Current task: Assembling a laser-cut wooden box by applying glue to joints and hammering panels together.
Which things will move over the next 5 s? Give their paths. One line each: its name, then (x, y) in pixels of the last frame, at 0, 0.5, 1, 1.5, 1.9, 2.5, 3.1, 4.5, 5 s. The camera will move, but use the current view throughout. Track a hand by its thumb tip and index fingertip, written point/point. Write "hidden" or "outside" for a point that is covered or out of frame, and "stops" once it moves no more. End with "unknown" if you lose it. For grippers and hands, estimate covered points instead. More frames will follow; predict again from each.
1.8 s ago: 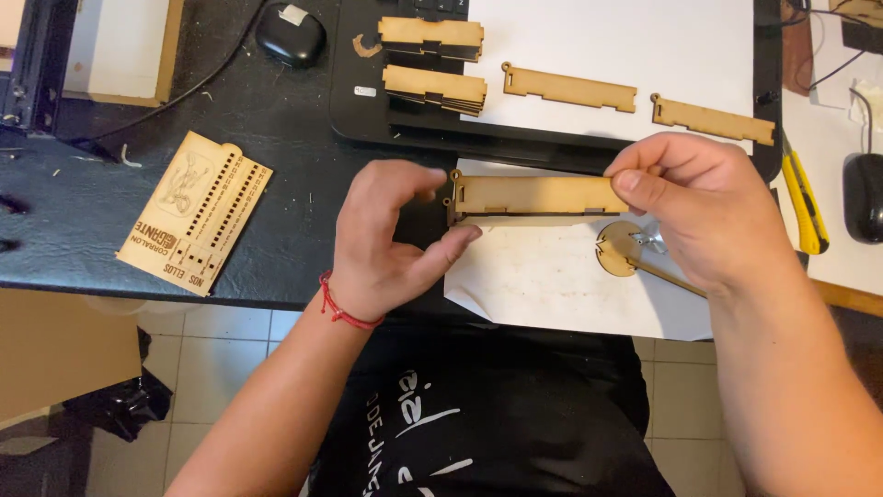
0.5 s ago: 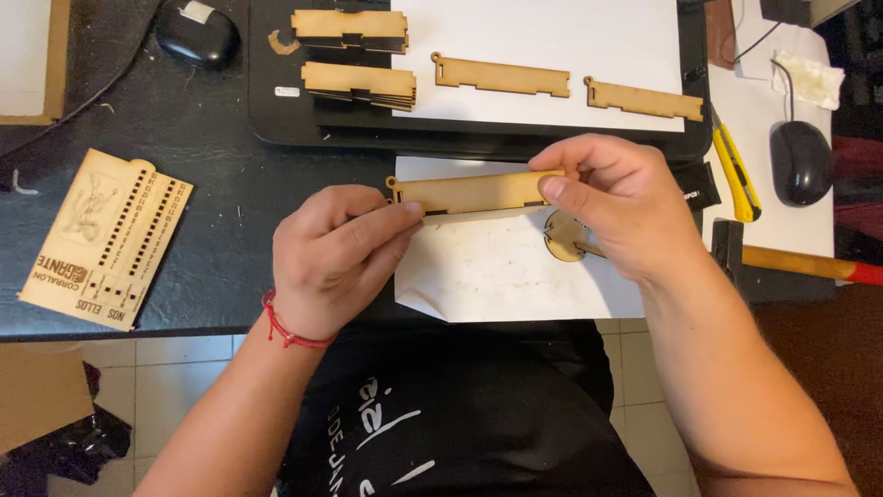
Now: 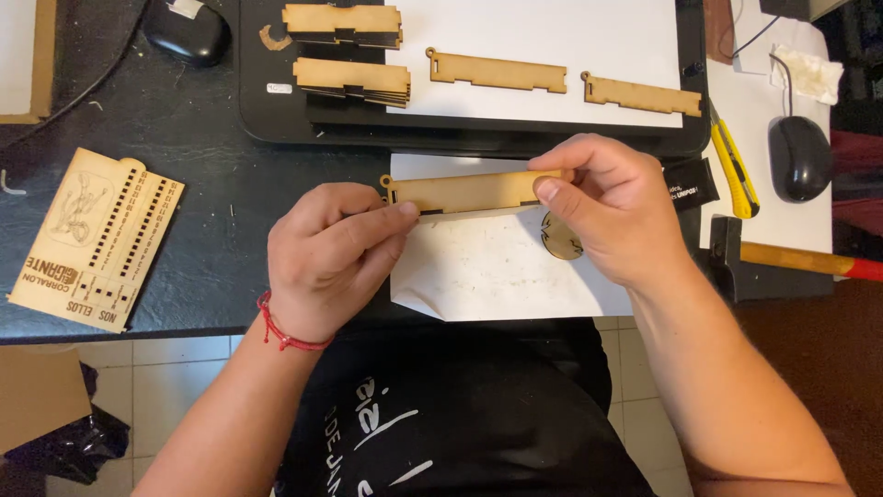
laser-cut wooden box body: (472, 195) (472, 194) (465, 197) (405, 204) (404, 204) (404, 207) (412, 215) (453, 199) (469, 200)
hammer with wooden handle: (786, 258) (786, 258) (786, 258) (786, 258) (786, 258) (786, 258) (786, 258) (803, 269) (818, 269)
left hand: (406, 215)/(410, 213) (403, 213)/(409, 209) (405, 215)/(405, 209) (401, 218)/(404, 216) (398, 217)/(377, 220) (404, 224)/(391, 228) (393, 221)/(387, 212) (406, 224)/(380, 158) (412, 226)/(391, 208)
right hand: (539, 186)/(535, 172) (537, 182)/(535, 169) (521, 126)/(487, 103) (385, 120)/(367, 102) (377, 132)/(359, 114) (399, 141)/(375, 128) (382, 131)/(373, 121) (821, 300)/(785, 250) (825, 283)/(829, 255)

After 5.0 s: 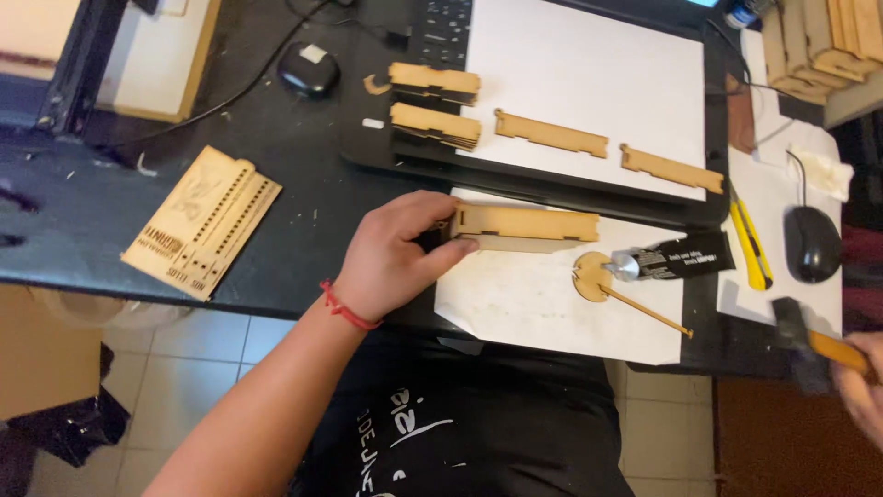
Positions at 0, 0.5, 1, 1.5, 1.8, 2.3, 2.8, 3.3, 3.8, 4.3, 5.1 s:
laser-cut wooden box body: (524, 228) (511, 228) (509, 234) (511, 231) (507, 231) (514, 228) (524, 229) (564, 228) (566, 229) (556, 230) (523, 281)
hammer with wooden handle: (831, 349) (594, 232) (559, 232) (561, 228) (543, 229) (579, 225) (711, 230) (699, 294) (663, 266) (867, 369) (767, 338)
left hand: (472, 243)/(457, 226) (468, 241)/(440, 234) (470, 243)/(465, 211) (471, 240)/(440, 239) (471, 241)/(453, 231) (474, 240)/(444, 233) (476, 247)/(472, 184) (547, 237)/(555, 239) (544, 229)/(553, 240) (528, 228)/(549, 249) (512, 319)/(507, 310)
right hand: (838, 366)/(842, 339) (609, 276)/(617, 225) (579, 281)/(576, 238) (579, 276)/(575, 242) (557, 276)/(567, 243) (593, 270)/(602, 251) (705, 276)/(712, 275) (704, 333)/(700, 305) (684, 313)/(689, 294) (862, 390)/(861, 361) (781, 359)/(789, 332)

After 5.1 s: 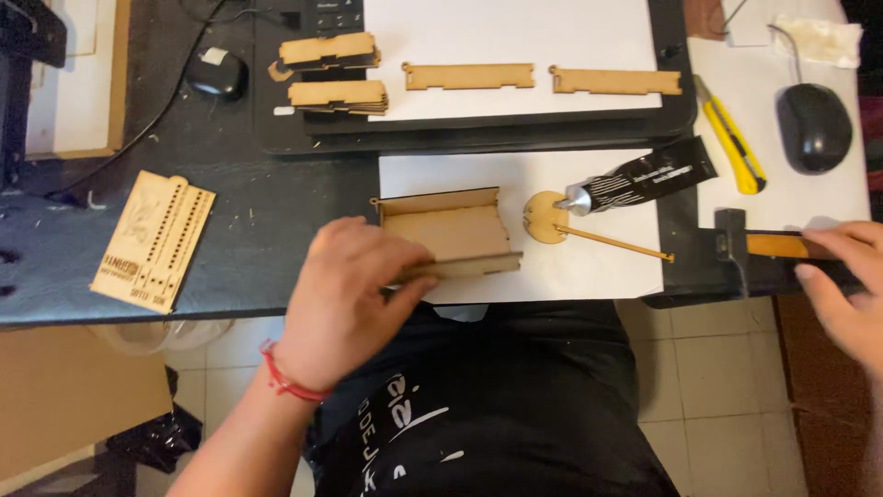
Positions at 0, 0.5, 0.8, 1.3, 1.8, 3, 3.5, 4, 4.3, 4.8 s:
laser-cut wooden box body: (444, 235) (437, 245) (430, 242) (431, 240) (437, 236) (432, 230) (432, 235) (436, 239) (426, 238) (434, 233)
hammer with wooden handle: (784, 246) (760, 239) (760, 239) (760, 239) (760, 239) (760, 239) (760, 239) hidden hidden hidden
engraved wooden lid with rows of holes: (155, 242) (155, 242) (155, 242) (155, 242) (155, 242) (155, 242) (155, 242) (155, 242) (170, 215) (208, 244)
left hand: (438, 276)/(427, 268) (371, 245)/(370, 187) (410, 322)/(377, 177) (404, 217)/(401, 193) (427, 202)/(421, 207) (411, 184)/(424, 174) (378, 184)/(401, 149) (329, 204)/(334, 184) (205, 244)/(123, 204) (211, 301)/(155, 168)
right hand: (804, 266)/(809, 234) (536, 313)/(532, 290) (455, 293)/(453, 276) (414, 301)/(414, 287) (421, 292)/(426, 303) (411, 285)/(421, 298) (414, 283)/(422, 294) (411, 300)/(421, 293) (403, 291)/(421, 296) (400, 288)/(418, 290)

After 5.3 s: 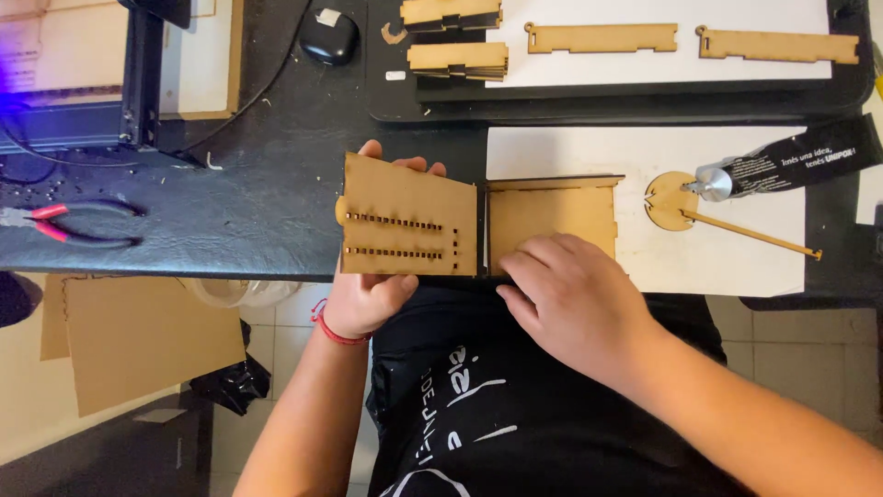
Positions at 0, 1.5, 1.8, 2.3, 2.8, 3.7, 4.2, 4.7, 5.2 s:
laser-cut wooden box body: (552, 221) (539, 212) (539, 208) (538, 207) (538, 206) (509, 235) (506, 224) (507, 226) (533, 206)
engraved wooden lid with rows of holes: (408, 221) (418, 218) (419, 218) (419, 212) stops
left hand: (410, 275)/(371, 149) (419, 275)/(386, 153) (420, 274)/(387, 153) (420, 266)/(387, 148) (422, 269)/(390, 146) (425, 271)/(386, 147) (423, 266)/(386, 146) stops
right hand: (501, 287)/(511, 272) (497, 287)/(525, 266) (499, 277)/(509, 278) (498, 280)/(509, 280) (498, 281)/(507, 279) (474, 312)/(481, 150) (477, 286)/(488, 142) (477, 288)/(483, 151) (493, 287)/(510, 260)

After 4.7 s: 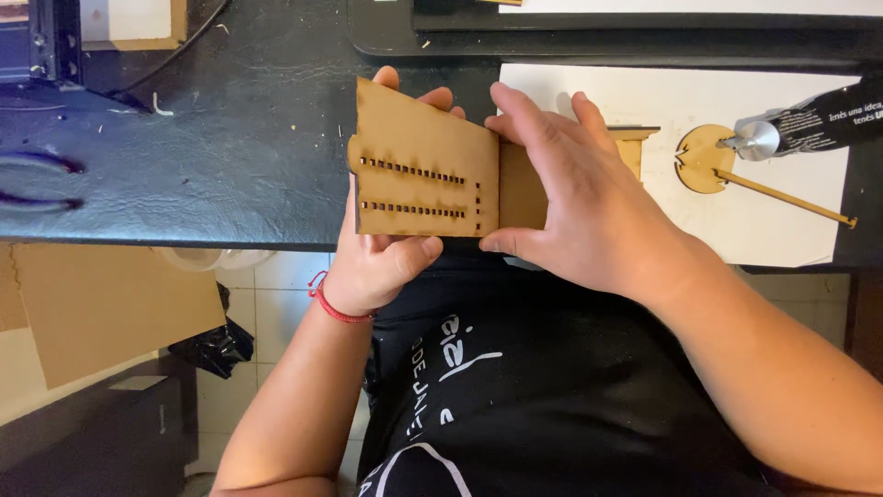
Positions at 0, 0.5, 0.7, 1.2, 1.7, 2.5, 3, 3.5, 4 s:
laser-cut wooden box body: (524, 186) (553, 163) (558, 163) (531, 184) (513, 204) (513, 207) (512, 205) (514, 199) (520, 191)
engraved wooden lid with rows of holes: (425, 166) (421, 166) (423, 172) (420, 174) (422, 175) (420, 172) (420, 170) (423, 176) (418, 188)
left hand: (434, 237)/(381, 83) (437, 234)/(385, 83) (432, 240)/(386, 89) (433, 240)/(394, 107) (431, 244)/(389, 93) (416, 249)/(384, 106) (427, 237)/(398, 99) (432, 238)/(386, 84) (499, 269)/(471, 140)
right hand: (485, 258)/(501, 93) (502, 257)/(524, 226) (497, 249)/(534, 246) (497, 259)/(512, 179) (484, 253)/(493, 103) (478, 257)/(491, 119) (477, 253)/(488, 124) (479, 257)/(501, 97) (496, 267)/(496, 87)

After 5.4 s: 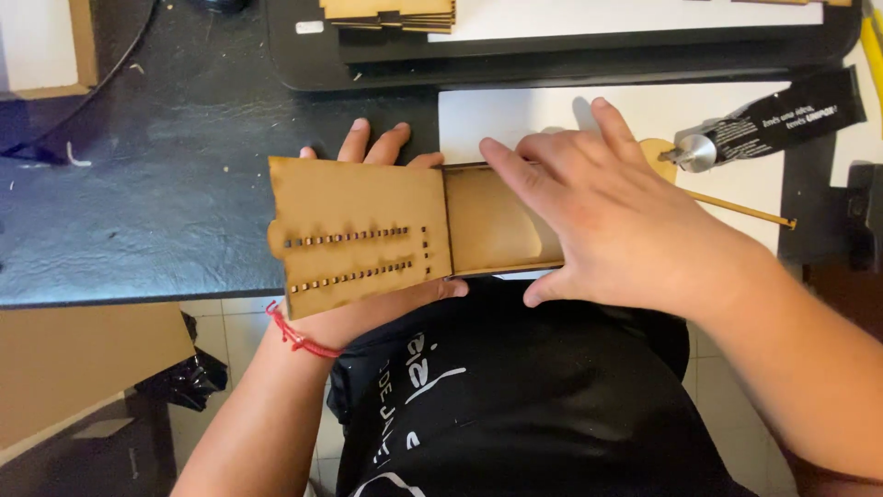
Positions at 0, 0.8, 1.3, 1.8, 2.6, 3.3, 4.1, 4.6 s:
laser-cut wooden box body: (504, 221) (498, 237) (540, 193) (549, 162) (561, 193) (552, 196) (563, 189) (580, 185)
hammer with wooden handle: (869, 218) (869, 218) (869, 218) (869, 218) outside (690, 139) (681, 128) (699, 145)
engraved wooden lid with rows of holes: (362, 232) (380, 261) (347, 235) (394, 250) (399, 257) (402, 255) (410, 252) (415, 249)
left hand: (478, 294)/(444, 161) (462, 308)/(443, 171) (456, 263)/(396, 118) (376, 339)/(344, 217) (385, 275)/(394, 255) (385, 276)/(390, 254) (395, 274)/(398, 251) (398, 271)/(404, 253)
right hand: (531, 316)/(491, 140) (503, 338)/(455, 153) (582, 141)/(558, 98) (641, 174)/(590, 115) outside (737, 218)/(744, 150) (729, 216)/(738, 127) (746, 221)/(738, 162)

